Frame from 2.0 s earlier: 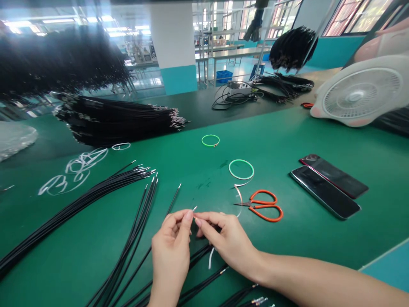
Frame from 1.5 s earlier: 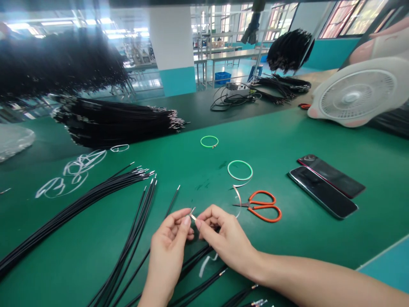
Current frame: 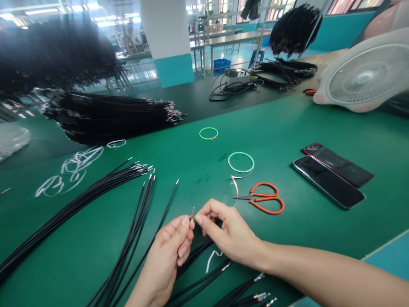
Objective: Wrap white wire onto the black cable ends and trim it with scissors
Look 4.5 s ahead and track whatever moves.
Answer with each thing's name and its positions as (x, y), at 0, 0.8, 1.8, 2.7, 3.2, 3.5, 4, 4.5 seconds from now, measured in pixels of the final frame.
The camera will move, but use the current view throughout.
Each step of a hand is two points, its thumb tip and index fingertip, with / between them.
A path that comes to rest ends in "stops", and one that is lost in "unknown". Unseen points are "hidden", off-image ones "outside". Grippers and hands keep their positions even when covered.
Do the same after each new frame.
white wire strip: (213, 255) (214, 259) (212, 258) (210, 242) (211, 200) (213, 200) (212, 199) (212, 195)
black cable: (190, 220) (192, 217) (191, 217) (195, 222) (203, 228) (204, 230) (206, 232) (204, 228)
left hand: (192, 214)/(195, 224) (193, 210)/(196, 212) (192, 212)/(194, 215) (194, 218)/(197, 229) (201, 230)/(205, 229) (204, 230)/(210, 232) (203, 231)/(211, 235) (208, 226)/(210, 232)
right hand: (198, 215)/(199, 223) (201, 221)/(203, 231) (200, 219)/(202, 228) (201, 212)/(195, 217) (205, 216)/(212, 229) (203, 218)/(212, 229) (207, 216)/(213, 229) (207, 225)/(209, 227)

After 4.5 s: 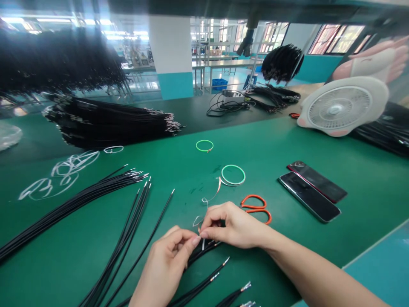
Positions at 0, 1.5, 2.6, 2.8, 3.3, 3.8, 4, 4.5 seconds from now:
orange-handled scissors: (254, 209) (233, 238) (240, 208) (245, 205) stops
white wire strip: (206, 205) (208, 213) (195, 210) (195, 210) (195, 210) (193, 211) (188, 213) (191, 227)
black cable: (197, 238) (203, 245) (205, 248) (205, 249) (202, 246) (202, 249) (197, 237) hidden
left hand: (200, 236)/(202, 242) (207, 244)/(208, 244) (204, 249)/(204, 250) (203, 251)/(204, 252) (202, 240)/(203, 249) (206, 251)/(214, 244) (200, 241)/(203, 245) (188, 225)/(191, 220)
right hand: (199, 235)/(201, 237) (224, 240)/(226, 234) (242, 206)/(229, 203) (214, 229)/(219, 234) (207, 245)/(207, 245) (197, 210)/(196, 210) (189, 212)/(191, 214) (193, 230)/(197, 235)

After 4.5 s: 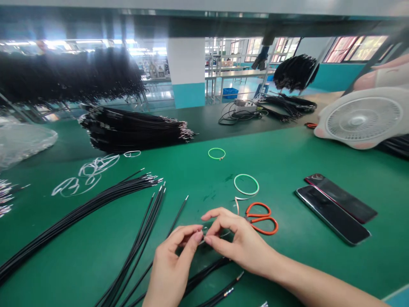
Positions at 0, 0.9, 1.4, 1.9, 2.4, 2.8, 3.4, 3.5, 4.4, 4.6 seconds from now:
white wire strip: (205, 234) (208, 230) (218, 240) (218, 231) (216, 222) (219, 221) (215, 223) (215, 223) (211, 224) (211, 223)
black cable: (169, 234) (180, 220) (202, 230) (201, 228) (204, 229) (204, 228) (209, 227) (210, 228) (206, 223) (206, 220)
left hand: (202, 232)/(205, 227) (179, 220)/(177, 220) (200, 234)/(202, 232) (203, 229)/(200, 219) (205, 231)/(199, 220) (202, 230)/(192, 218) (205, 236)/(208, 225) (206, 237)/(209, 225) (204, 228)/(205, 217) (205, 222)/(204, 217)
right hand: (207, 237)/(212, 243) (207, 220)/(210, 226) (208, 215)/(208, 221) (213, 212)/(215, 220) (213, 220)/(216, 228) (215, 220)/(215, 225) (210, 218)/(216, 227) (210, 217)/(216, 226) (208, 219)/(209, 224) (208, 220)/(206, 223)

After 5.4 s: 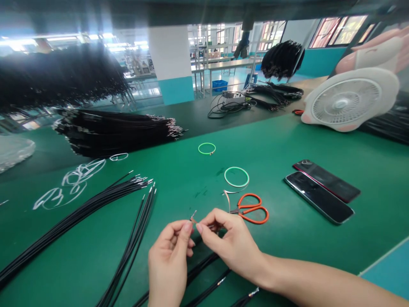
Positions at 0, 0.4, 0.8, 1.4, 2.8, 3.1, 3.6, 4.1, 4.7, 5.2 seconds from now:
orange-handled scissors: (251, 209) (251, 209) (251, 209) (251, 209) (251, 209) (251, 209) (251, 209) (251, 209) (255, 230) (249, 236)
white wire strip: (197, 224) (198, 227) (195, 226) (195, 227) (204, 229) (204, 228) (206, 228) (206, 222) (212, 227) (214, 231)
black cable: (191, 222) (191, 224) (190, 223) (189, 228) (211, 241) (210, 242) (209, 243) (208, 234) (217, 241) (219, 246)
left hand: (191, 222)/(191, 223) (191, 222)/(193, 231) (193, 222)/(194, 229) (192, 226)/(193, 236) (206, 247)/(215, 243) (206, 248)/(215, 243) (204, 246)/(212, 248) (211, 236)/(213, 234) (222, 242)/(220, 237) (224, 247)/(222, 242)
right hand: (198, 224)/(201, 232) (198, 225)/(203, 236) (197, 224)/(202, 234) (196, 224)/(200, 233) (209, 223)/(217, 237) (206, 232)/(218, 239) (208, 231)/(218, 241) (217, 223)/(218, 231) (259, 233)/(239, 222) (239, 246)/(240, 234)

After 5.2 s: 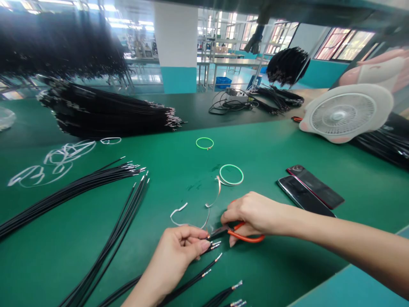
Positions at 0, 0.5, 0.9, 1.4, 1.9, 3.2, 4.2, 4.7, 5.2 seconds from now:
orange-handled scissors: (238, 232) (236, 231) (234, 224) (237, 205) stops
white wire strip: (204, 224) (203, 225) (190, 207) (190, 207) (190, 207) (183, 208) (182, 207) (205, 197) (210, 191)
black cable: (206, 240) (207, 238) (206, 239) (205, 241) (204, 241) (179, 244) stops
black cable: hidden hidden hidden hidden hidden hidden hidden (135, 203) (177, 215)
left hand: (212, 240)/(210, 236) (212, 239)/(211, 237) (212, 240)/(208, 238) (205, 242)/(208, 245) (205, 241)/(207, 245) (180, 220)/(183, 218) (181, 220)/(185, 219) (147, 210)/(139, 204) (170, 215)/(174, 220)
right hand: (227, 240)/(229, 230) (224, 238)/(230, 230) (226, 229)/(224, 220) (216, 220)/(220, 223) (210, 240)/(212, 241) (193, 222)/(192, 225) (184, 226)/(173, 221) (192, 207)/(192, 215) (193, 204)/(192, 208)

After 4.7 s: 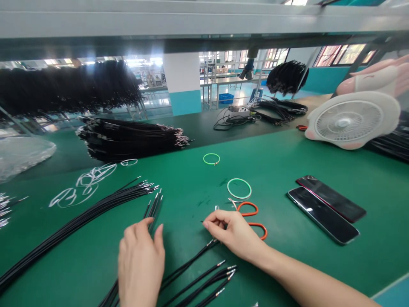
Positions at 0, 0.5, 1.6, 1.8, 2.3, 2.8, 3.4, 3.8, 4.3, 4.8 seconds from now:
black cable: (152, 218) (190, 231) (196, 233) (197, 233) (198, 232) (197, 234) (198, 233) (199, 234) (201, 233) (199, 230)
left hand: (162, 225)/(155, 219) (183, 230)/(187, 235) (198, 232)/(191, 223) (198, 234)/(189, 224) (199, 231)/(189, 225) (197, 236)/(189, 226) (199, 235)/(189, 226) (199, 239)/(197, 231) (200, 239)/(207, 225) (200, 233)/(200, 223)
right hand: (203, 222)/(204, 230) (205, 219)/(204, 223) (200, 226)/(202, 231) (202, 226)/(204, 233) (204, 220)/(203, 222) (203, 228)/(206, 236) (204, 225)/(207, 231) (203, 225)/(208, 233) (203, 224)/(208, 233) (202, 225)/(202, 231)

